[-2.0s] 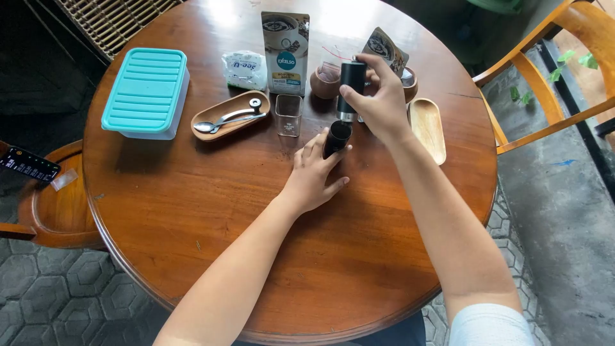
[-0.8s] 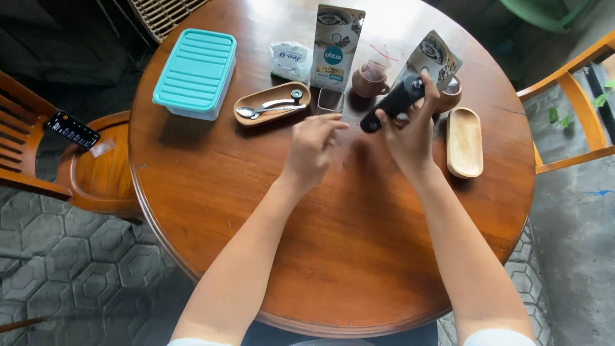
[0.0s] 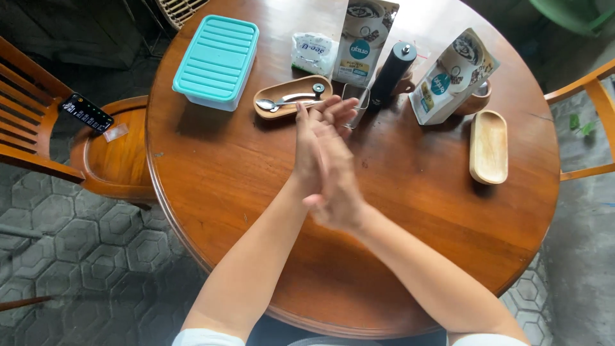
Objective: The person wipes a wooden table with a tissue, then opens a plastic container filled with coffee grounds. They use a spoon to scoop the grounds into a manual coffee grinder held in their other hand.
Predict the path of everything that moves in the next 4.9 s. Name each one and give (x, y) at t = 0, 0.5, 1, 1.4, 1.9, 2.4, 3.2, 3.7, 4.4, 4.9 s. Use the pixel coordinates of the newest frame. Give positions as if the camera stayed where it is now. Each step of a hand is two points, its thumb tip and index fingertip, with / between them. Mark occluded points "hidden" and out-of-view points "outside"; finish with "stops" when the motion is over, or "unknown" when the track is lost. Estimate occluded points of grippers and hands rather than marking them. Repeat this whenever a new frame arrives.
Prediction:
white tissue: hidden hidden hidden hidden (313, 98) (315, 187) (283, 166) (334, 141) (318, 206) (356, 203)
left hand: (295, 101)/(337, 99) (236, 89)/(249, 86) (266, 99)/(269, 93) (261, 94)/(266, 91) (226, 81)/(243, 76) (327, 122)/(343, 101) (265, 85)/(270, 81) (284, 95)/(289, 95) (295, 101)/(301, 101) (231, 89)/(235, 97)
right hand: (311, 201)/(316, 128) (320, 34)/(309, 37) (325, 47)/(319, 50) (320, 33)/(308, 26) (296, 147)/(284, 136) (322, 191)/(332, 166) (270, 185)/(275, 151) (318, 151)/(333, 123) (321, 229)/(312, 205) (349, 229)/(352, 193)

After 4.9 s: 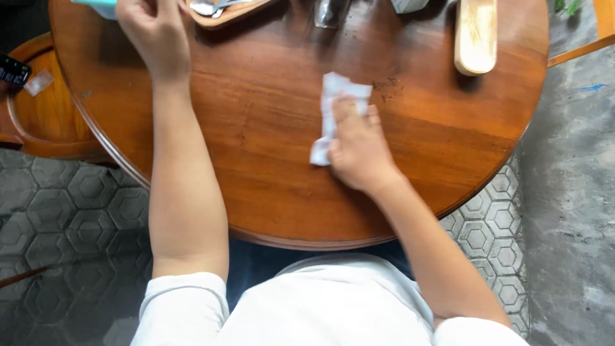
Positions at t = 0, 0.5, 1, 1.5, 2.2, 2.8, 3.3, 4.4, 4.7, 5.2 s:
white tissue: (338, 113) (282, 186) (336, 55) (363, 22) (396, 135) (560, 172) (403, 176) (391, 32) (407, 108) (407, 112)
left hand: outside outside outside outside outside outside/(228, 3) (222, 2)/(227, 10) (240, 3)/(242, 8) (250, 4)/(252, 10) outside/(236, 28)
right hand: (333, 143)/(332, 103) (278, 216)/(273, 171) (314, 70)/(336, 32) (333, 37)/(370, 6) (370, 150)/(393, 114) (569, 187)/(558, 181) (389, 209)/(387, 171) (357, 42)/(370, 4) (374, 126)/(377, 87) (370, 122)/(388, 82)

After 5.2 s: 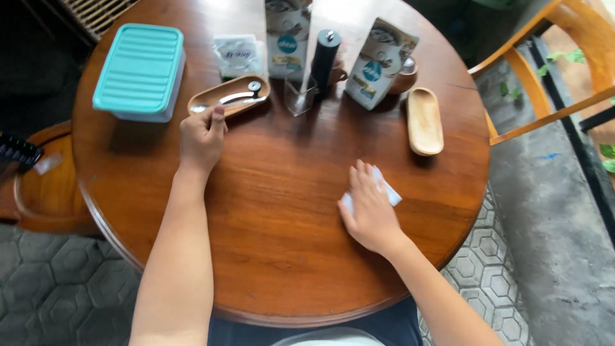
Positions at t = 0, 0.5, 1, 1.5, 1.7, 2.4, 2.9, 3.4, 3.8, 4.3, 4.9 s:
white tissue: (375, 192) (271, 232) (487, 208) (415, 192) (529, 265) (482, 92) hidden hidden hidden hidden hidden
clear plastic container of coffee grounds: (147, 88) (147, 88) (147, 88) (147, 88) (147, 88) (147, 88) (147, 88) (147, 88) (147, 88) (147, 88) (161, 137)
turquoise ribbed lid: (138, 69) (138, 69) (138, 69) (138, 69) (138, 69) (138, 69) (138, 69) (138, 69) (138, 69) (138, 69) (151, 126)
left hand: (219, 106)/(226, 131) (176, 96)/(194, 123) (230, 109)/(239, 126) (263, 122)/(268, 138) (278, 136)/(280, 148) (294, 141)/(289, 157) (288, 136)/(287, 148) (277, 128)/(279, 137) (279, 138)/(328, 133) (208, 96)/(176, 67) (209, 171)/(191, 158)
right hand: (343, 201)/(355, 167) (255, 269)/(230, 243) (476, 224)/(476, 196) (405, 211)/(388, 186) (533, 270)/(532, 255) (478, 88)/(488, 81) (406, 69)/(410, 71) (436, 66)/(427, 48) (301, 214)/(281, 167) (320, 171)/(304, 123) (337, 139)/(325, 130)

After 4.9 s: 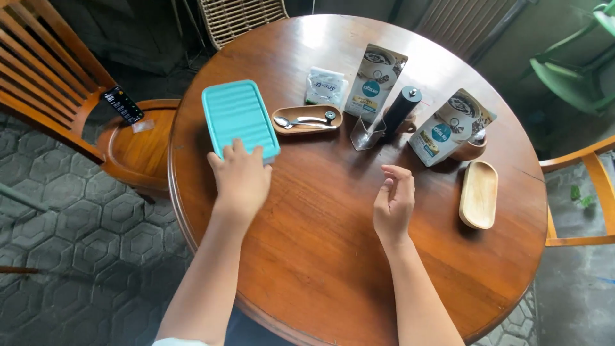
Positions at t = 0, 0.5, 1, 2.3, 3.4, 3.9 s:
clear plastic container of coffee grounds: (242, 133) (290, 221) (374, 214) (402, 209) (381, 244) (378, 245)
turquoise ribbed lid: (239, 121) (290, 215) (372, 208) (402, 204) (381, 240) (379, 242)
left hand: (271, 172)/(261, 156) (282, 256)/(243, 178) (339, 275)/(339, 175) (371, 239)/(362, 182) (336, 254)/(351, 180) (338, 249)/(351, 210)
right hand: (391, 180)/(384, 168) (323, 216)/(320, 200) (382, 190)/(386, 187) (381, 183)/(380, 171) (342, 190)/(354, 188) (329, 208)/(347, 201)

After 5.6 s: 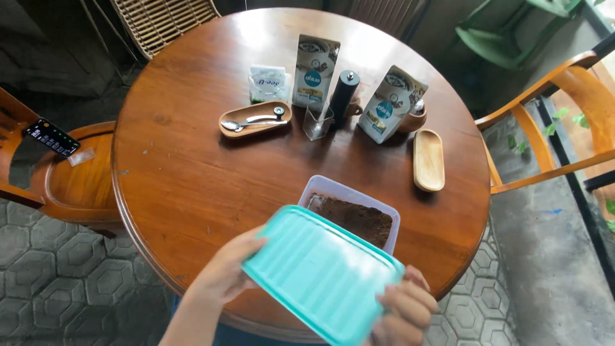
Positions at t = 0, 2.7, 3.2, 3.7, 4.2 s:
clear plastic container of coffee grounds: (350, 217) (350, 217) (350, 217) (350, 217) (326, 212)
turquoise ribbed lid: (324, 274) (180, 129) stops

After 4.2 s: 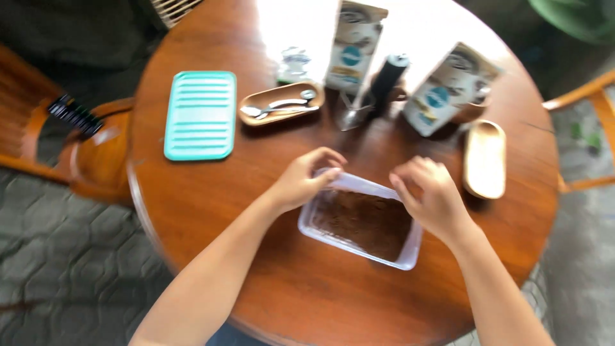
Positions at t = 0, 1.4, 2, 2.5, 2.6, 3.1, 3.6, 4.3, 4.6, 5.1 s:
black manual coffee grinder: (385, 82) (345, 153) (355, 156) stops
small round grinder cap: (397, 61) (352, 143) (385, 128) (411, 116) (400, 120) (390, 128) stops
long metal spoon: (278, 111) (278, 111) (278, 111) (278, 111) (278, 111) (278, 111) (287, 111) (289, 118) (332, 131) (461, 171)
left hand: (341, 172)/(345, 160) (345, 176)/(354, 160) (345, 178)/(358, 158) (346, 179)/(354, 156) (347, 178)/(356, 155) (324, 152)/(337, 122) (280, 115)/(281, 113) (282, 115)/(277, 114) (304, 113)/(308, 120) (358, 164)/(346, 113)
right hand: (392, 175)/(395, 176) (347, 163)/(335, 140) (358, 162)/(354, 131) (400, 126)/(406, 111) (395, 130)/(403, 123) (383, 137)/(390, 134) (406, 115)/(408, 107) (424, 108)/(424, 102) (400, 142)/(406, 114) (503, 153)/(476, 161)

